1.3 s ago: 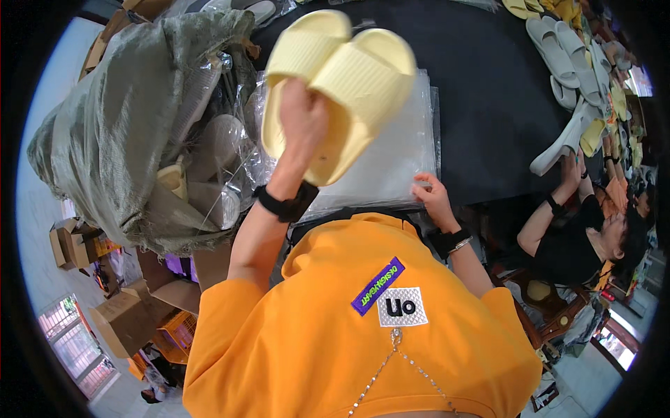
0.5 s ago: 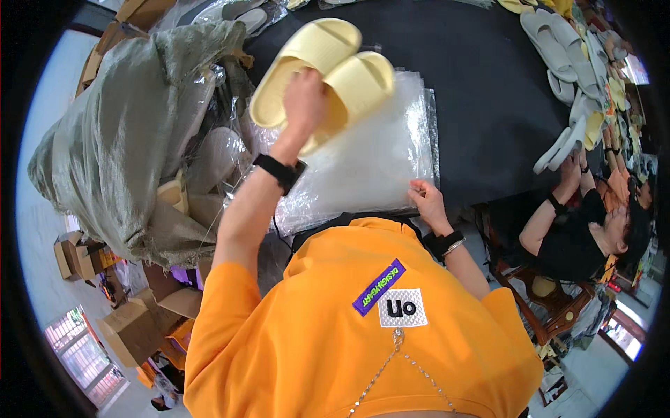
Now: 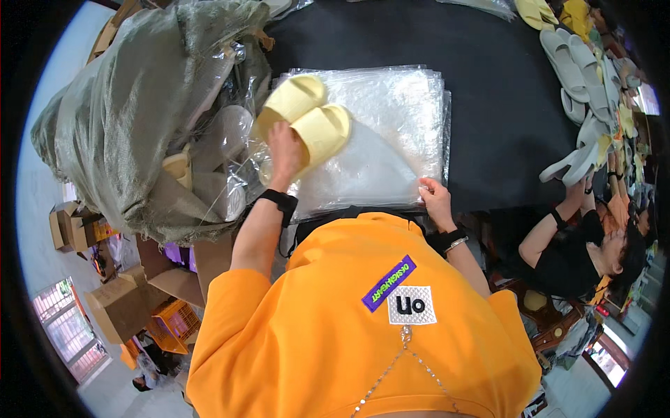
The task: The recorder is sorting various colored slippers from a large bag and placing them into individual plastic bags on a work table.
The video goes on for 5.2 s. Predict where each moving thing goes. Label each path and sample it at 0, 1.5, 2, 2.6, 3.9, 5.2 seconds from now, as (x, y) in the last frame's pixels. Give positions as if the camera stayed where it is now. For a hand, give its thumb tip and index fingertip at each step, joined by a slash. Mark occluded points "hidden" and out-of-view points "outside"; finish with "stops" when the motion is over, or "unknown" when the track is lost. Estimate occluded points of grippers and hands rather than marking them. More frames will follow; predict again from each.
pair of yellow slippers: (301, 127) (478, 97) (521, 86) stops
white ribbed slipper: (225, 136) (225, 136) (225, 136) (218, 139) (280, 122) (266, 108)
white ribbed slipper: (220, 194) (220, 194) (220, 194) hidden (261, 178) (280, 138)
clear plastic bag: (232, 165) (232, 165) (232, 165) (226, 135) (308, 112) (294, 100)
left hand: (294, 136)/(293, 129) (342, 154)/(343, 139) (341, 168)/(346, 157) (238, 162)/(234, 155) (239, 185)/(234, 166) (201, 147)/(195, 129)
right hand: (420, 190)/(420, 181) (496, 125)/(502, 117) (392, 175)/(390, 143) unknown

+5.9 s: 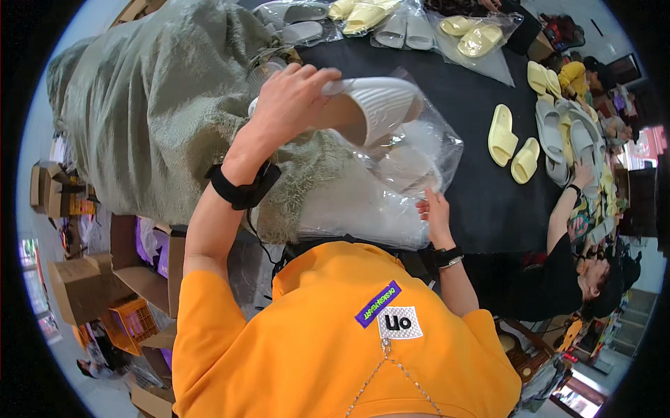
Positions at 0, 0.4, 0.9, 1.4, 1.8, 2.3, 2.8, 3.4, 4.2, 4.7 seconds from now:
white ribbed slipper: (351, 110) (358, 115) (368, 128) (357, 135) (363, 129) (479, 97) (562, 116) (530, 116) (345, 157) (341, 159)
white ribbed slipper: (403, 167) (403, 175) (396, 175) (396, 175) (386, 177) (398, 143) (478, 131) (429, 141) (383, 178) (383, 178)
clear plastic bag: (408, 141) (409, 156) (418, 169) (403, 180) (392, 184) (420, 186) (476, 146) (418, 161) (400, 202) (400, 202)
large green woven sack: (167, 120) (167, 120) (168, 120) (164, 128) (163, 137) (171, 120) stops
left hand: (323, 97)/(334, 75) (329, 96)/(343, 83) (289, 168)/(288, 143) (286, 169)/(288, 159) (254, 177)/(253, 167) (324, 153)/(328, 129) (309, 196)/(318, 184) (329, 221)/(343, 220) (284, 183)/(288, 172) (359, 179)/(351, 164)
right hand: (430, 188)/(426, 198) (434, 199)/(439, 215) (456, 203)/(455, 219) (387, 144)/(394, 119) (398, 134)/(403, 112) (480, 128)/(464, 118) (555, 144)/(541, 131) (516, 139)/(514, 136) (381, 155)/(389, 123) (407, 178)/(421, 156)

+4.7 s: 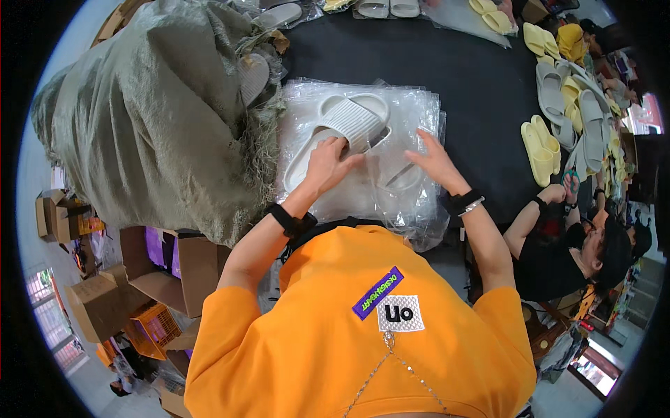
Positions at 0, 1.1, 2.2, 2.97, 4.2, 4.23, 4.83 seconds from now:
white ribbed slipper: (337, 138) (331, 98) (265, 62) (378, 121) (337, 126) (333, 125) (362, 87)
white ribbed slipper: (377, 152) (377, 152) (315, 81) (420, 147) (380, 153) (377, 151) (399, 131)
clear plastic bag: (403, 178) (403, 178) (457, 161) (413, 180) (368, 169) (369, 171) (376, 178)
left hand: (357, 158)/(348, 143) (337, 123)/(340, 115) (271, 75)/(270, 68) (381, 121)/(391, 109) (353, 144)/(351, 136) (349, 142)/(347, 135) (372, 114)/(373, 108)
right hand: (408, 151)/(420, 127) (402, 178)/(393, 150) (487, 184)/(489, 178) (404, 125)/(397, 116) (418, 189)/(414, 184) (422, 190)/(417, 185) (420, 190)/(419, 177)

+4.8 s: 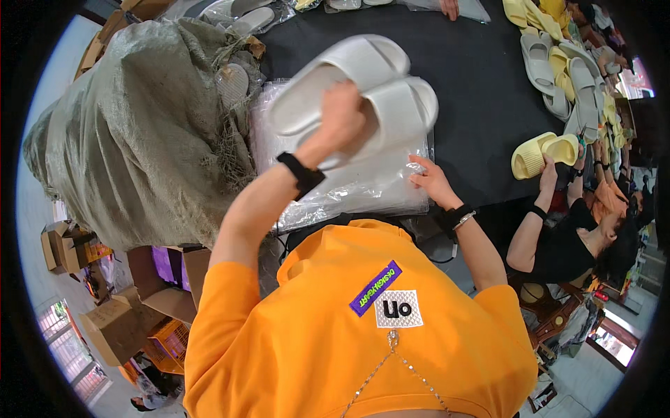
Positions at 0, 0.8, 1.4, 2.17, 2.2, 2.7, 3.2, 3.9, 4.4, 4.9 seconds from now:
white ribbed slipper: (337, 82) (345, 127) (226, 113) (338, 127) (336, 127) (361, 120) (397, 127) (510, 141) stops
white ribbed slipper: (379, 121) (376, 167) (275, 110) (367, 164) (365, 164) (389, 162) (406, 185) (518, 97) stops
clear plastic bag: (361, 172) (347, 107) (349, 147) (339, 149) (339, 149) hidden hidden hidden hidden hidden
left hand: (349, 108)/(350, 101) (356, 150)/(358, 140) (247, 114)/(242, 104) (354, 150)/(355, 141) (353, 150)/(354, 141) (356, 148)/(361, 135) (373, 160)/(387, 146) (328, 166)/(330, 149) (272, 162)/(247, 153) (267, 159)/(255, 150)
right hand: (411, 177)/(409, 165) (410, 166)/(408, 156) (412, 190)/(404, 176) (406, 198)/(408, 188) (407, 198)/(410, 188) (434, 163)/(435, 141) (426, 169)/(421, 141) (488, 117)/(512, 105) (404, 156)/(430, 139) (410, 153)/(429, 125)

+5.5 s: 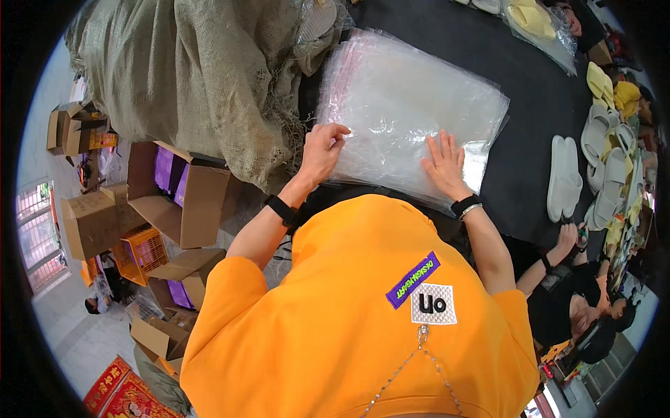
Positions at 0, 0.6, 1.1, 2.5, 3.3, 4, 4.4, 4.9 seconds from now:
pair of white slippers: hidden hidden hidden (278, 25) (278, 25) (278, 25) (287, 30) (340, 19)
clear plastic bag: hidden hidden hidden (283, 27) (283, 27) (283, 27) (290, 32) (345, 21)
large green woven sack: (194, 73) (194, 73) (184, 50) (181, 33) (190, 40) (208, 21) stops
left hand: (340, 142)/(343, 134) (340, 152)/(343, 132) (256, 96)/(251, 85) outside (117, 5)/outside (240, 89)/(247, 74) (240, 39)/(229, 40) (277, 43)/(272, 33)
right hand: (423, 161)/(430, 138) (413, 173)/(427, 138) unknown

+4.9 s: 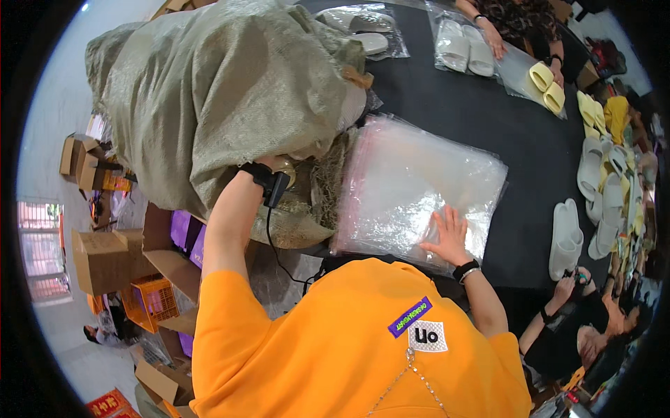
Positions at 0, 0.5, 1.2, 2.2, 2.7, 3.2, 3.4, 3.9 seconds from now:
pair of white slippers: (351, 102) (431, 110) (416, 200) (424, 191) (410, 194) (373, 181) (341, 134) (433, 158)
clear plastic bag: (356, 104) (427, 114) (411, 209) (414, 200) (413, 202) (422, 205) (438, 203) (422, 223)
left hand: (294, 126)/(289, 114) (348, 168)/(349, 151) (345, 246)/(357, 241) (411, 204)/(421, 185) (404, 198)/(412, 188) (357, 179)/(361, 168) (317, 138)/(318, 131) (412, 156)/(417, 147)

